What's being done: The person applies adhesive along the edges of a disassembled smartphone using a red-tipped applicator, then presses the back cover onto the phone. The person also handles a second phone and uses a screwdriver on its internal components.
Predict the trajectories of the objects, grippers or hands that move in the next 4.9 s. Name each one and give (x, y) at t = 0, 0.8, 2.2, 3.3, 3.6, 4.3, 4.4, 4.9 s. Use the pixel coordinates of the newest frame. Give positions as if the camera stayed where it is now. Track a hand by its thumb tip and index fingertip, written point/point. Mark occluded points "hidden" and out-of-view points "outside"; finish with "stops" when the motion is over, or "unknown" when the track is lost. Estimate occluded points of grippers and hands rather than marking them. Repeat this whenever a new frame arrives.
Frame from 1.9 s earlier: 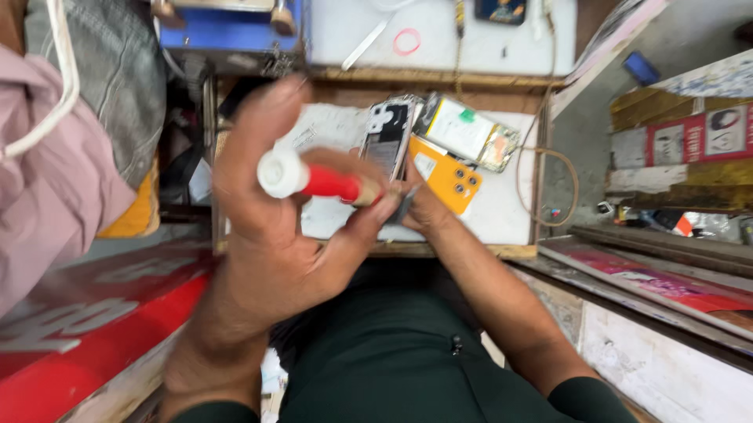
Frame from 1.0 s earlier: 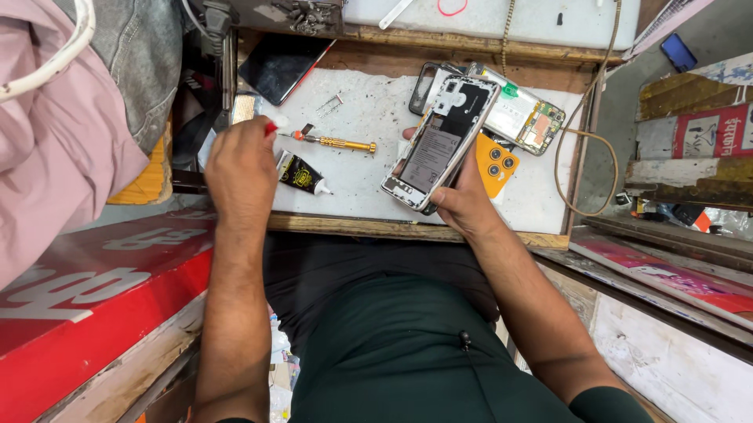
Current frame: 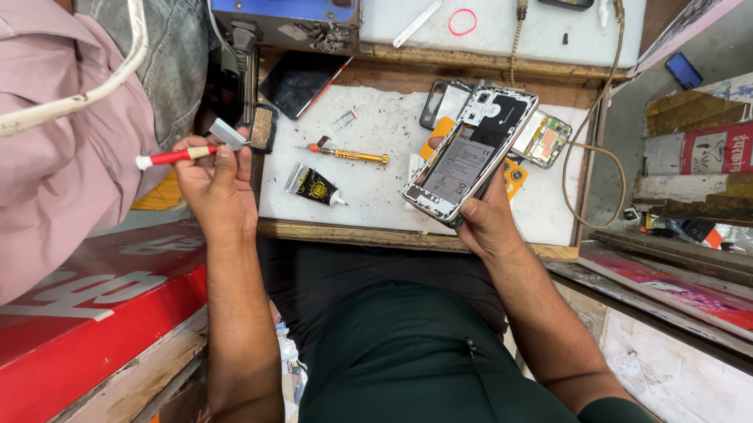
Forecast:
opened smartphone with exposed battery: (471, 153) (457, 155) (470, 158) (480, 161) (486, 164) stops
red-handled screwdriver with white cap: (182, 155) (158, 163) (388, 263) (372, 261) (370, 265) (387, 267) (374, 267) (361, 259)
small grey metal block: (228, 134) (194, 129) hidden hidden hidden hidden hidden hidden
left hand: (226, 133)/(199, 127) (195, 127)/(183, 133) (437, 247)/(377, 249) (419, 249)/(345, 263) (419, 255)/(343, 269) (424, 260)/(366, 265) (419, 264)/(347, 270) (407, 260)/(335, 257)
right hand: (467, 205)/(461, 131) (454, 206)/(447, 129) (475, 209)/(460, 134) (470, 224)/(460, 134) (470, 233)/(477, 131) (474, 231)/(471, 132) stops

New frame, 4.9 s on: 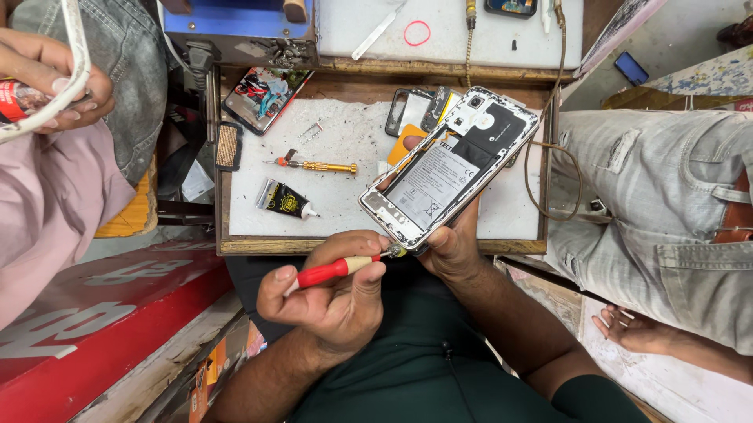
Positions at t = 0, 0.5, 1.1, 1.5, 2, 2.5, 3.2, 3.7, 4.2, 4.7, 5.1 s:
opened smartphone with exposed battery: (449, 168) (446, 166) (438, 164) (439, 162) (432, 163) (425, 165) (410, 174) (393, 202) (413, 181) (471, 182) (470, 182)
red-handled screwdriver with white cap: (333, 270) (334, 270) (376, 267) (387, 258) hidden hidden (358, 317) (355, 224) (361, 309) (354, 334) (342, 326)
left hand: (380, 267)/(306, 270) (383, 262)/(310, 269) (404, 261)/(367, 263) (405, 257)/(382, 261) (405, 254)/(391, 251) (400, 254)/(397, 252) (399, 323)/(361, 305) (380, 240)/(339, 182) (399, 308)/(325, 317) (405, 325)/(386, 295) (391, 317)/(311, 338)
right hand: (440, 236)/(435, 142) (437, 233)/(427, 139) (431, 222)/(421, 143) (429, 225)/(427, 142) (424, 223)/(426, 139) (428, 219)/(418, 141) (444, 224)/(387, 156) (442, 256)/(365, 191) (448, 238)/(391, 155) (453, 262)/(452, 145) (454, 264)/(447, 147)

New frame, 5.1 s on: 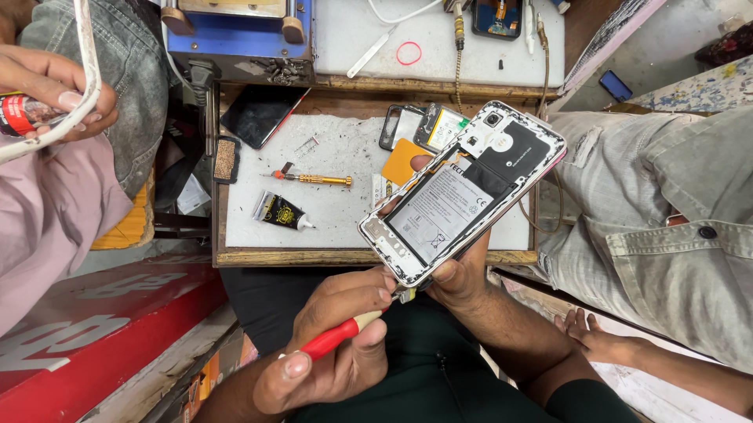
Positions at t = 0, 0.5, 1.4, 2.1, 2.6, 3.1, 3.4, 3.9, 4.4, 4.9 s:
opened smartphone with exposed battery: (461, 194) (461, 194) (450, 187) (421, 183) (406, 191) (396, 196) (377, 207) (384, 201) (397, 196) (409, 189)
red-handled screwdriver with white cap: (338, 334) (333, 321) (356, 302) (374, 298) (385, 295) (384, 293) (385, 285) (394, 281) (364, 322) (369, 290)
left hand: (386, 326)/(307, 344) (374, 315)/(293, 324) (388, 297)/(348, 302) (400, 287)/(408, 275) (416, 298)/(411, 296) (402, 301)/(395, 296) (398, 304)/(398, 296) (411, 300)/(414, 288) (413, 317)/(346, 339) (400, 289)/(365, 289)
right hand: (447, 273)/(440, 160) (446, 272)/(439, 160) (434, 256)/(429, 156) (416, 240)/(413, 157) (421, 241)/(386, 174) (414, 249)/(377, 184) (404, 249)/(360, 191) (415, 240)/(367, 187) (433, 236)/(377, 177) (437, 239)/(389, 172)

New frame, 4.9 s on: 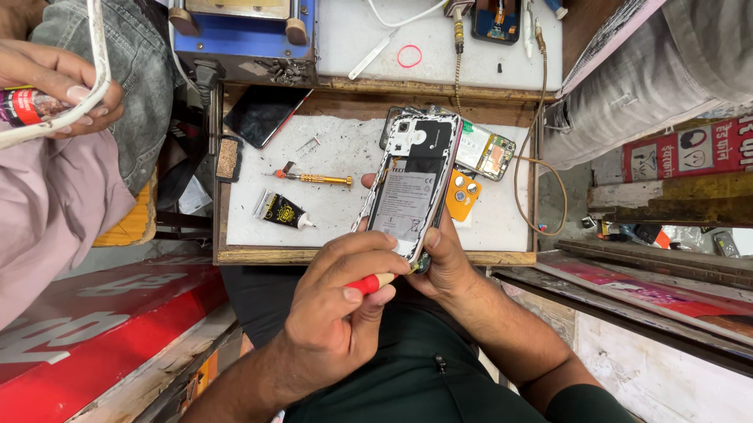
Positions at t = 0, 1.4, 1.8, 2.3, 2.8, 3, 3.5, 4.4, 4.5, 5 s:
opened smartphone with exposed battery: (408, 188) (406, 192) (422, 192) (397, 189) (404, 190) (407, 186) (422, 191) (472, 180) (479, 180) (434, 190)
red-handled screwdriver with white cap: (367, 284) (388, 327) (359, 272) (378, 226) (413, 230) (414, 226) (321, 249) (345, 320) (348, 321) (374, 268)
left hand: (397, 285)/(364, 283) (418, 315)/(416, 322) (379, 286)/(368, 247) (386, 231)/(379, 201) (410, 234)/(394, 199) (409, 228)/(392, 182) (333, 253)/(348, 238) (387, 333)/(326, 329) (390, 333)/(330, 332) (399, 291)/(378, 242)
right hand: (435, 237)/(389, 171) (437, 241)/(394, 170) (404, 254)/(431, 158) (379, 252)/(424, 164) (376, 238)/(426, 159) (378, 231)/(425, 158) (449, 232)/(408, 169) (446, 248)/(446, 151) (446, 249)/(456, 151) (449, 245)/(411, 164)

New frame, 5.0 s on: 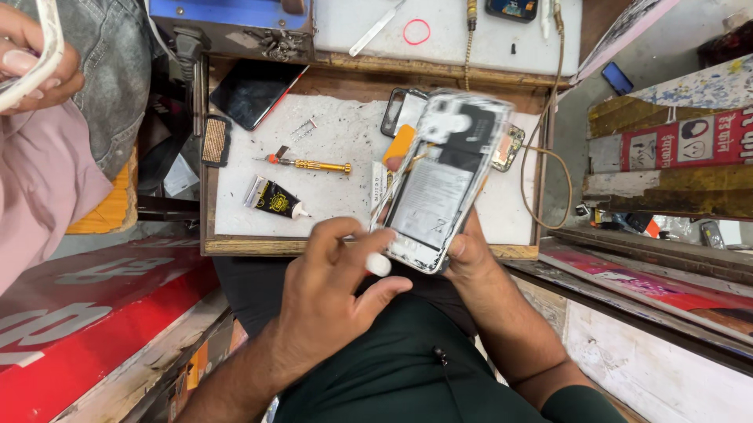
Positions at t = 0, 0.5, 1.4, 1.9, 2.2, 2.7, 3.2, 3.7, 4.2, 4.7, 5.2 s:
opened smartphone with exposed battery: (439, 182) (406, 200) (429, 174) (381, 199) (412, 191) (420, 188) (446, 184) (457, 180) (455, 182) (421, 189) (418, 200)
red-handled screwdriver with white cap: (374, 264) (371, 288) (316, 263) (313, 257) (347, 258) (356, 259) (339, 256) (376, 287) (373, 303) (382, 271) (396, 282)
left hand: (400, 288)/(379, 237) (391, 288)/(385, 251) (341, 260)/(336, 240) (360, 284)/(326, 221) (395, 275)/(363, 222) (402, 273)/(369, 221) (366, 272)/(348, 223) (402, 306)/(372, 277) (411, 301)/(383, 308) (388, 275)/(402, 234) (406, 266)/(403, 238)
right hand: (455, 243)/(414, 152) (442, 243)/(381, 186) (429, 237)/(415, 148) (374, 262)/(367, 174) (409, 253)/(385, 173) (426, 243)/(386, 173) (441, 239)/(417, 161) (439, 239)/(429, 159) (432, 237)/(431, 158) (440, 235)/(399, 171) (441, 238)/(394, 186)

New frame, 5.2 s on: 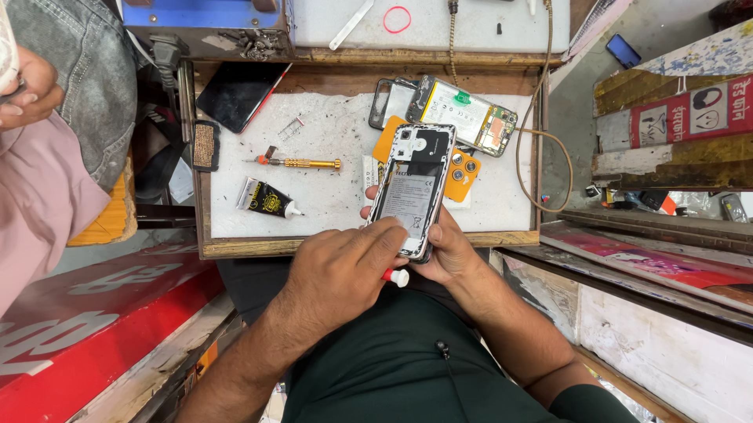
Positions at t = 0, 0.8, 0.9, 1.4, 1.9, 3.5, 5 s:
opened smartphone with exposed battery: (411, 192) (434, 196) (438, 196) (436, 192) (422, 196) (439, 177) (464, 167)
red-handled screwdriver with white cap: (392, 276) hidden hidden hidden outside hidden hidden
right hand: (435, 229)/(389, 179) (462, 233)/(404, 173) (465, 233)/(406, 170) (461, 221)/(403, 162) (450, 229)/(390, 170) (454, 226)/(417, 155) (477, 213)/(443, 143)

